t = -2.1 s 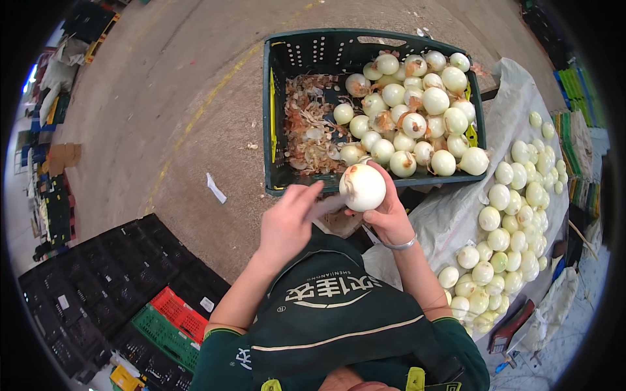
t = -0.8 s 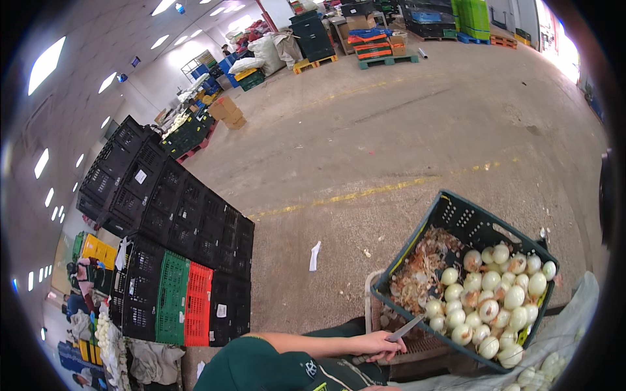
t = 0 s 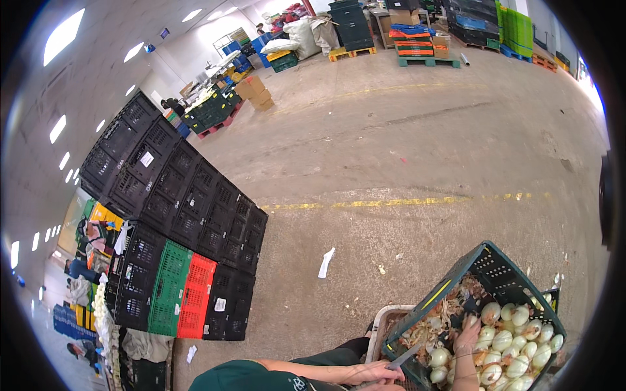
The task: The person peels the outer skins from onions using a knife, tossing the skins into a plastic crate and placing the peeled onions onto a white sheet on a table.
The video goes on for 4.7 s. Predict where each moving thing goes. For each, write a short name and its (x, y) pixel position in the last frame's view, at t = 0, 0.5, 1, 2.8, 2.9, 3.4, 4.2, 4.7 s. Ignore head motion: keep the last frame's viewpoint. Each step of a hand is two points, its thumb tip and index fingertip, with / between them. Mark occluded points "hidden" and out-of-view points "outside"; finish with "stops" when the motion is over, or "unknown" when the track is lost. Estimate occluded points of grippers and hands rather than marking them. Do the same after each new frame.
steel knife: (402, 359) (402, 351) (410, 353) (414, 372) (414, 372) (385, 370) (451, 380) outside
pale yellow onion: (471, 322) (474, 369) outside hidden hidden hidden hidden hidden
pale onion with dry stem: (486, 334) (486, 334) (486, 334) (486, 334) (486, 334) (473, 346) (440, 371) (435, 382)
left hand: (399, 377)/(400, 383) (401, 365)/(410, 364) (405, 354)/(424, 344) (399, 379)/(408, 375) (398, 381)/(406, 377) (379, 387)/(386, 390) (441, 366)/(474, 351) (421, 376)/(458, 360)
right hand: (458, 335)/(472, 316) (473, 374)/(472, 350) outside unknown

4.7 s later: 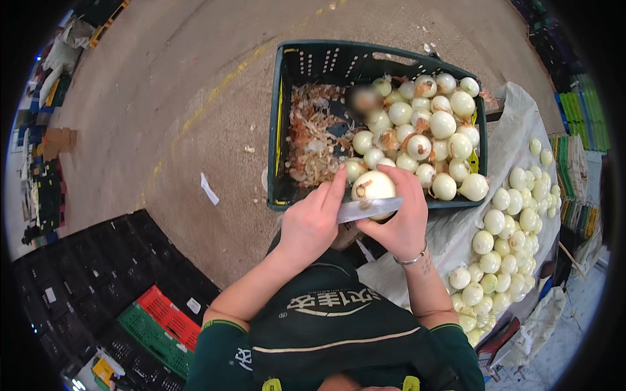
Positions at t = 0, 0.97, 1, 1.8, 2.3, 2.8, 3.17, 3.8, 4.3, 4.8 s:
steel knife: (357, 210) (362, 223) (345, 211) (392, 264) (342, 215) (282, 204) (356, 195) (354, 207) (321, 196) (313, 245)
pale onion with dry stem: (373, 194) (373, 201) (374, 200) (529, 242) hidden hidden hidden hidden hidden hidden
small greenish onion: (381, 87) (381, 87) (381, 87) (381, 87) (381, 87) (386, 94) (366, 177) (368, 185) (381, 199) hidden
left hand: (328, 207)/(340, 164) (331, 208)/(341, 169) (324, 204)/(330, 167) (393, 274)/(388, 269) (350, 223)/(352, 210) (293, 209)/(297, 202) (321, 191)/(339, 153) (332, 209)/(341, 173) (323, 203)/(323, 185) (322, 248)/(326, 237)
right hand: (363, 212)/(383, 170) (411, 207)/(378, 189) (413, 209)/(379, 191) (527, 247)/(536, 251) (400, 138)/(406, 118) (377, 99)/(392, 92) (356, 196)/(377, 157) (395, 186)/(362, 173) (402, 215)/(398, 188) (542, 243)/(553, 243)

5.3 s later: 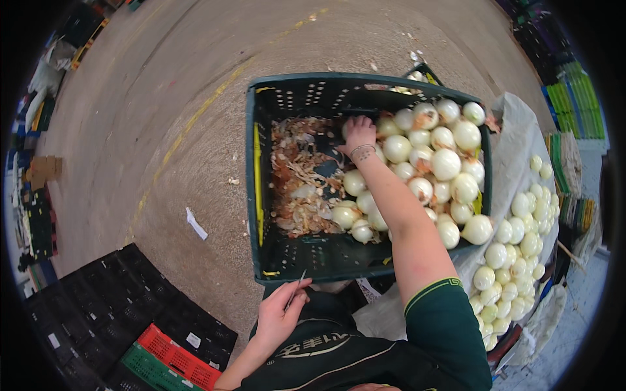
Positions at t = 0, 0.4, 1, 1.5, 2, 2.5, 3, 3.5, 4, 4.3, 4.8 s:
steel knife: (294, 292) (309, 257) (291, 264) (338, 301) (337, 287) (350, 304) (346, 298) (342, 293) (307, 273) (349, 290) (285, 279)
large onion with brown skin patch: (354, 130) (349, 199) (368, 307) (357, 281) (363, 286) (371, 303) (546, 274) hidden hidden hidden hidden
large white onion: (445, 164) (445, 164) (445, 164) (445, 164) (445, 164) (445, 164) (445, 164) (445, 164) (432, 189) (362, 268) (352, 291)
left hand: (304, 294)/(310, 280) (295, 262)/(298, 234) (305, 273)/(314, 255) (313, 293)/(324, 270) (313, 285)/(317, 253) (346, 298)/(355, 280) (321, 289)/(323, 284) (349, 294)/(353, 287) (312, 272)/(323, 261) (319, 288)/(336, 254) (295, 278)/(297, 262)
right hand: (349, 140)/(357, 120) (361, 218)/(358, 169) (371, 323)/(387, 263) (349, 305)/(371, 246) (350, 303)/(377, 252) (350, 321)/(375, 276) (536, 270)/(550, 270) (504, 215)/(514, 198) (431, 216)/(436, 165) (354, 297)/(376, 239) (348, 308)/(361, 275)

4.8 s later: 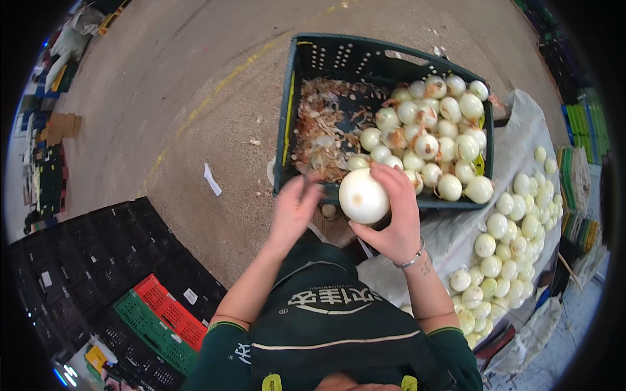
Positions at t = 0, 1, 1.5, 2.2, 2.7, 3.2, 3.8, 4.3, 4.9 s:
steel knife: (303, 194) (317, 220) (333, 212) (375, 204) (324, 193) (330, 185) (343, 208) (352, 223) (379, 192)
large white onion: (365, 195) (504, 208) hidden hidden hidden hidden hidden hidden hidden
white onion with dark root: (426, 147) (426, 147) (426, 147) (390, 184) (388, 181) (376, 196) (538, 264) hidden hidden
white onion with loose skin: (426, 117) (426, 117) (426, 117) (426, 117) (426, 117) (426, 117) hidden hidden (390, 181)
left hand: (313, 193)/(316, 179) (327, 235)/(334, 226) (348, 229)/(355, 221) (348, 200)/(370, 161) (325, 199)/(332, 171) (309, 189)/(313, 151) (333, 237)/(337, 227) (351, 225)/(360, 212) (350, 195)/(374, 158)
right hand: (360, 218)/(375, 170) (496, 219)/(521, 207) (496, 198)/(510, 184) (374, 206)/(395, 163) (398, 190)/(395, 160) (405, 191)/(368, 181) (532, 268)/(543, 271) (423, 127)/(435, 120) (390, 210)/(399, 158)

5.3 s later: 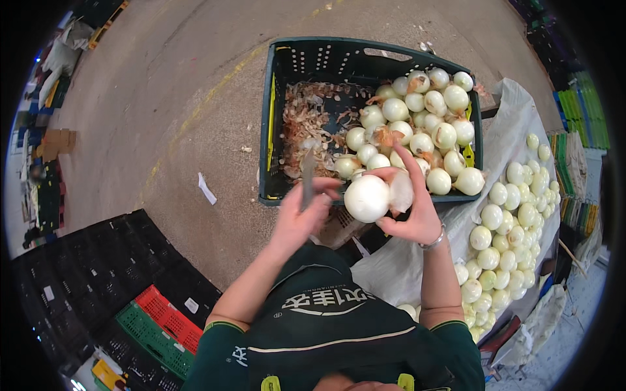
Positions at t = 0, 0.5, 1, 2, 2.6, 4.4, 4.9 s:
steel knife: (307, 186) (344, 206) (341, 169) (326, 177) (325, 213) (335, 210) (315, 197)
white onion with loose skin: (367, 198) (355, 192) (370, 204) (404, 236) (541, 234) hidden hidden
round pale onion: (444, 136) (444, 136) (444, 136) (444, 136) (444, 136) (351, 190) (389, 208)
left hand: (324, 197)/(329, 182) (317, 204)/(331, 175) (352, 188)/(353, 178) (318, 180)/(330, 155) (325, 222)/(331, 201) (307, 205)/(326, 173) (322, 199)/(325, 179)
right hand: (378, 219)/(395, 147) (349, 213)/(396, 153) (364, 224)/(420, 165) (421, 214)/(393, 188) (534, 227)/(547, 221) (344, 222)/(362, 165) (373, 234)/(400, 184)

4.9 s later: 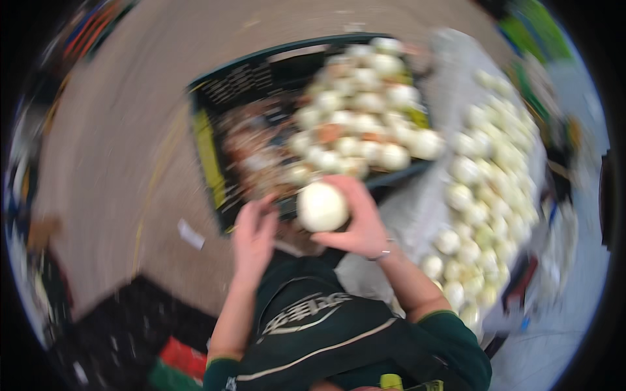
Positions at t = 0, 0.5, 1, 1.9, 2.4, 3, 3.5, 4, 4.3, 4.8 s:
steel knife: (262, 217) (269, 227) (275, 237) (296, 216) (282, 229) (251, 229) (274, 227) (255, 213) (293, 231) (296, 232)
round pale onion: (323, 206) (523, 239) hidden hidden hidden hidden hidden hidden hidden hidden
yellowish onion with long dry stem: (366, 126) (366, 126) (350, 147) (295, 219) (291, 211) (294, 219) (295, 207) (304, 203) (353, 224) (505, 247)
left hand: (269, 216)/(266, 197) (288, 244)/(290, 232) (275, 240)/(278, 225) (269, 224)/(267, 189) (268, 235)/(265, 208) (259, 233)/(259, 213) (261, 228)/(254, 201) (257, 215)/(248, 185) (322, 237)/(322, 230) (313, 242)/(317, 245)
right hand: (323, 235)/(332, 176) (518, 233)/(533, 230) (346, 127)/(350, 114) (309, 246)/(299, 177) (314, 216)/(296, 188) (311, 211)/(291, 203) (301, 219)/(307, 181) (306, 235)/(315, 184) (337, 243)/(355, 202) (493, 245)/(515, 245)

